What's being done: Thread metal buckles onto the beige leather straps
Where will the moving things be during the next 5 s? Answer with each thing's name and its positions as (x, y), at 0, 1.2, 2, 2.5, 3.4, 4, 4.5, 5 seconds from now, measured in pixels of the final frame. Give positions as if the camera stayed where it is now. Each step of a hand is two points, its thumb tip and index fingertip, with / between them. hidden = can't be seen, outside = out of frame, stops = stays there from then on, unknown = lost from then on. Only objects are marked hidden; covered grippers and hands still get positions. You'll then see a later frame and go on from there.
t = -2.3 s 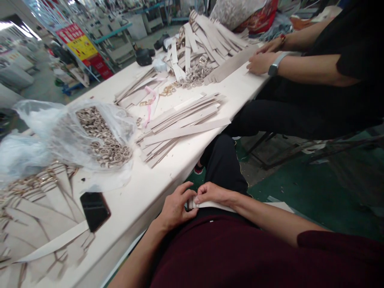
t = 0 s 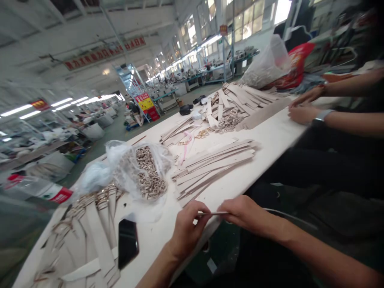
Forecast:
beige leather strap: (264, 210) (212, 197) (208, 211) (202, 236) (194, 259) (215, 197) (211, 188) (207, 180)
small beige keeper loop: hidden (148, 180) (155, 194) (166, 219) (151, 237) hidden hidden hidden
left hand: (207, 216)/(208, 216) (148, 180)/(148, 178) (156, 191)/(155, 189) (161, 225)/(163, 210) (146, 238)/(143, 224) (173, 166)/(174, 164) (179, 143)/(180, 141) (183, 145)/(183, 148)
right hand: (221, 218)/(220, 219) (194, 189)/(195, 198) (184, 201)/(191, 210) (174, 226)/(180, 234) (168, 261)/(166, 236) (199, 185)/(198, 187) unknown

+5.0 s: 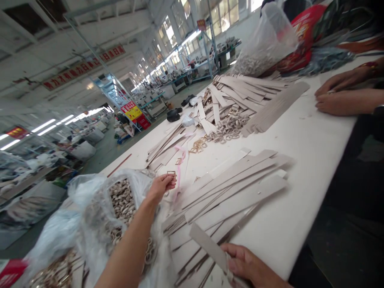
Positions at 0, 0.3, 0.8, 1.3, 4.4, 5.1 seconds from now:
beige leather strap: (227, 266) outside hidden hidden hidden outside
gold metal buckle: (172, 175) (171, 258) outside outside outside outside
left hand: (174, 176)/(175, 178) (171, 258)/(180, 240) outside outside outside outside
right hand: (227, 262)/(218, 264) (229, 287)/(223, 281) outside outside outside outside

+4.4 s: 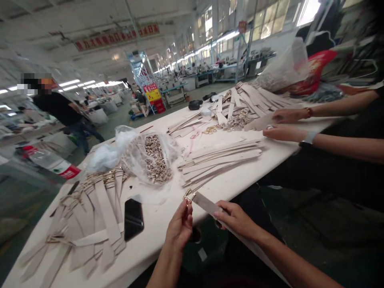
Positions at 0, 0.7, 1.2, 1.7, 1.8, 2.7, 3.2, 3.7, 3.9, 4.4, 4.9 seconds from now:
beige leather strap: (241, 236) (231, 219) (242, 231) (255, 235) (257, 236) (262, 243) (237, 236) (234, 230) (223, 215) (192, 169) (191, 170)
gold metal buckle: (189, 195) (208, 219) (208, 215) (208, 211) (209, 212) (207, 215) (203, 220) (184, 210) (189, 209) (163, 197) (164, 196)
small beige keeper loop: hidden hidden hidden hidden hidden hidden hidden hidden hidden (165, 176) (175, 185)
left hand: (184, 202)/(184, 199) (208, 211)/(208, 210) unknown
right hand: (213, 213)/(213, 215) (213, 216)/(209, 215) (212, 216)/(215, 220) (212, 208)/(217, 217) (213, 207)/(216, 217) (210, 206)/(214, 218) (205, 224)/(214, 234) (198, 214)/(204, 219) (195, 210)/(201, 215) (167, 177)/(168, 177) (173, 184)/(174, 186)

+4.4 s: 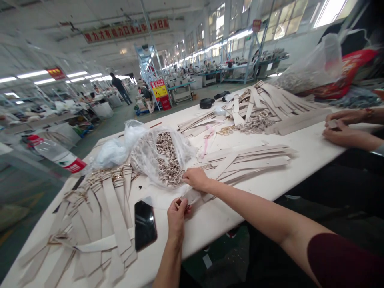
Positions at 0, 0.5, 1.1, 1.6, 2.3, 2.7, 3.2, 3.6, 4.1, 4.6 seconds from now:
beige leather strap: (215, 174) (215, 175) (222, 177) (231, 183) (257, 207) outside outside outside outside outside
gold metal buckle: (182, 203) (183, 203) (189, 205) (189, 205) (201, 213) (225, 268) (228, 277) (234, 279) (232, 275) (234, 267)
small beige keeper loop: (183, 178) (196, 191) (194, 201) (195, 203) (223, 243) (247, 276) (255, 284) (250, 285) (252, 283) (246, 270)
left hand: (186, 199)/(184, 200) (185, 199)/(182, 196) (192, 206)/(189, 201) (191, 204)/(189, 198) (209, 212)/(205, 208) (240, 272)/(232, 263) (243, 281)/(236, 272) (248, 282)/(242, 277) (247, 278)/(239, 271) (246, 265)/(240, 260)
right hand: (185, 180)/(185, 180) (194, 190)/(196, 192) (195, 203)/(196, 204) (193, 209)/(198, 207) (228, 221)/(220, 202) outside/(237, 270) outside outside (254, 287)/(255, 282) (246, 269)/(250, 271)

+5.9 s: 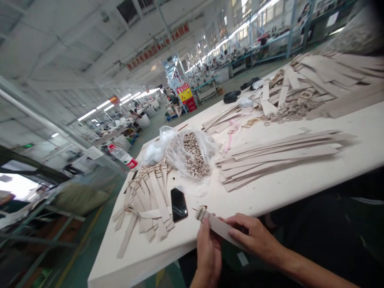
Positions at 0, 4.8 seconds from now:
right hand: (232, 231)/(228, 230) (245, 91)/(249, 93)

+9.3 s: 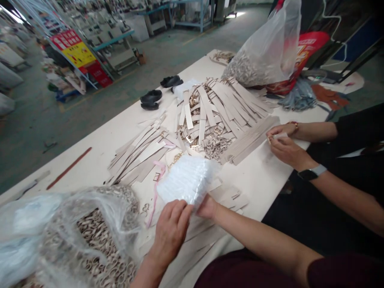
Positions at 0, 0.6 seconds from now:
white plastic packet: (187, 182) (176, 182)
left hand: (185, 220)/(191, 208) (177, 203)/(175, 196)
right hand: (196, 187)/(185, 196) (193, 191)/(188, 186)

